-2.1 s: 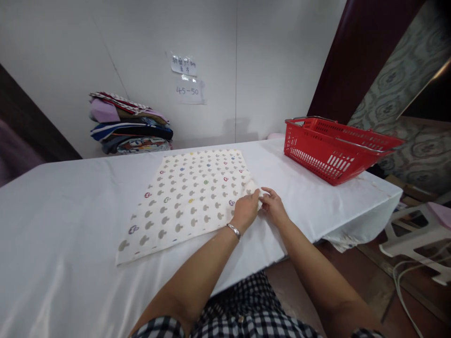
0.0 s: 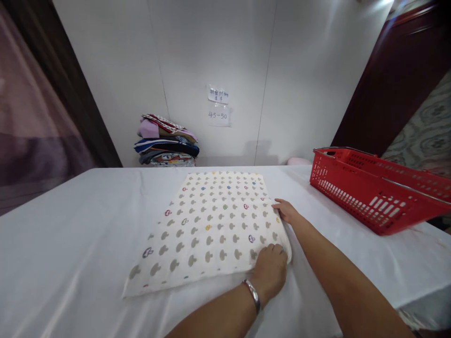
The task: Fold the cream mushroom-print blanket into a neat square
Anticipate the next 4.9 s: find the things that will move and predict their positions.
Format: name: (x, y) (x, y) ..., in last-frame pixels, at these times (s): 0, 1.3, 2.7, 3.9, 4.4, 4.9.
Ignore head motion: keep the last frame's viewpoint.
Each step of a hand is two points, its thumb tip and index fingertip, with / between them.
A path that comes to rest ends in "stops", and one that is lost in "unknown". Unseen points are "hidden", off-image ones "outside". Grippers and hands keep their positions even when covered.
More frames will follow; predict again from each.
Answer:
cream mushroom-print blanket: (217, 218) (223, 218) (226, 231) (225, 231) (221, 237) (220, 242)
left hand: (281, 262)/(285, 264) (292, 270)/(291, 268) (138, 298)/(159, 292) (140, 328)/(153, 294) (128, 337)/(139, 317) (148, 254)/(137, 256)
right hand: (271, 207)/(272, 199) (270, 237)/(266, 228) (296, 276)/(282, 276) (298, 290)/(277, 279) (304, 299)/(293, 305) (282, 236)/(279, 241)

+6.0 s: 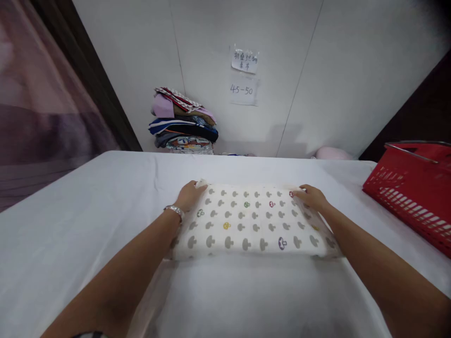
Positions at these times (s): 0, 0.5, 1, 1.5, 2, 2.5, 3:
cream mushroom-print blanket: (250, 219) (250, 219) (253, 221) (257, 225) (253, 232) (253, 237) (252, 233)
left hand: (205, 186)/(199, 187) (190, 216)/(183, 212) (186, 228)/(180, 221) (179, 236)/(175, 220) (174, 249)/(167, 235) (178, 248)/(167, 235) unknown
right hand: (294, 191)/(299, 189) (312, 218)/(316, 210) (318, 223)/(320, 215) (332, 235)/(335, 224) (330, 242)/(331, 232) (325, 242)/(325, 225) (320, 250)/(305, 236)

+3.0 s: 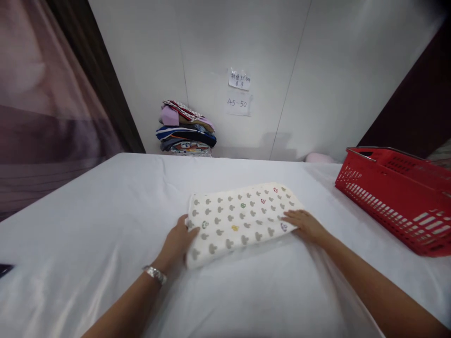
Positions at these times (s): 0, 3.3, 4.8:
cream mushroom-print blanket: (243, 218) (249, 204) (251, 206)
right hand: (294, 227)/(284, 218) (306, 237)/(297, 226) (268, 225)/(263, 227)

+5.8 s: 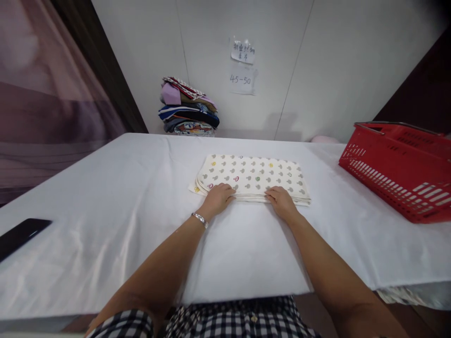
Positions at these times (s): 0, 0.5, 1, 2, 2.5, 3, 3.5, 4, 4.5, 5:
left hand: (234, 197)/(235, 195) (225, 195)/(234, 193) (219, 193)/(228, 191) (226, 194)/(233, 192) (226, 194)/(233, 192) (226, 193)/(233, 192) (225, 194)/(232, 193) (225, 192)/(231, 191) (226, 193)/(232, 191) (225, 197)/(229, 196)
right hand: (268, 195)/(263, 195) (269, 193)/(266, 195) (266, 195)/(262, 195) (312, 203)/(308, 200) (314, 195)/(310, 203) (310, 194)/(308, 202) (304, 199)/(305, 203) (309, 198)/(309, 201) (309, 199)/(312, 196) (309, 201)/(311, 197)

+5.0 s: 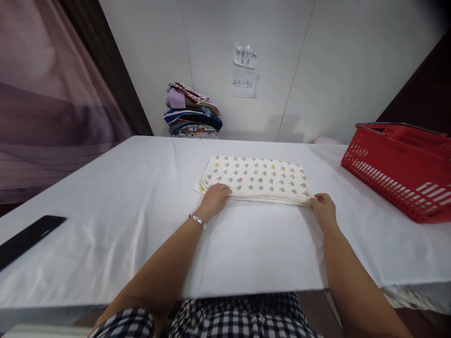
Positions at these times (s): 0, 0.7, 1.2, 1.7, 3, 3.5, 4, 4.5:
left hand: (228, 196)/(233, 195) (222, 193)/(228, 193) (242, 197)/(245, 195) (255, 195)/(255, 196) (252, 200)/(252, 198) (239, 196)/(238, 198) (200, 183)/(194, 179) (204, 186)/(200, 180)
right hand: (311, 200)/(314, 197) (310, 199)/(312, 196) (304, 195)/(302, 190) (278, 197)/(274, 195) (278, 200)/(273, 197) (287, 203)/(283, 200) (299, 197)/(297, 197) (302, 198)/(305, 189)

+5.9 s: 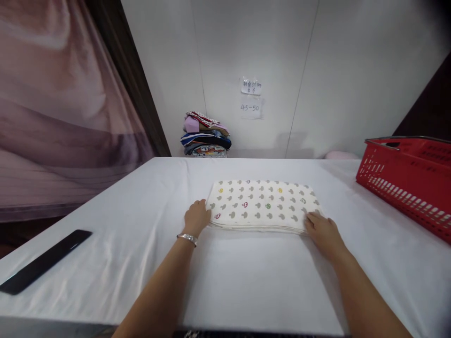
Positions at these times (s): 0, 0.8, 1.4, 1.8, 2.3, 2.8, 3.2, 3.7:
left hand: (207, 209)/(205, 203) (237, 199)/(232, 191) (246, 192)/(241, 184) stops
right hand: (308, 221)/(303, 220) (270, 191)/(272, 184) (253, 189)/(255, 180) (257, 195)/(256, 187) (300, 185)/(301, 182) (303, 184)/(306, 191) (305, 182)/(309, 184) (297, 187)/(301, 180)

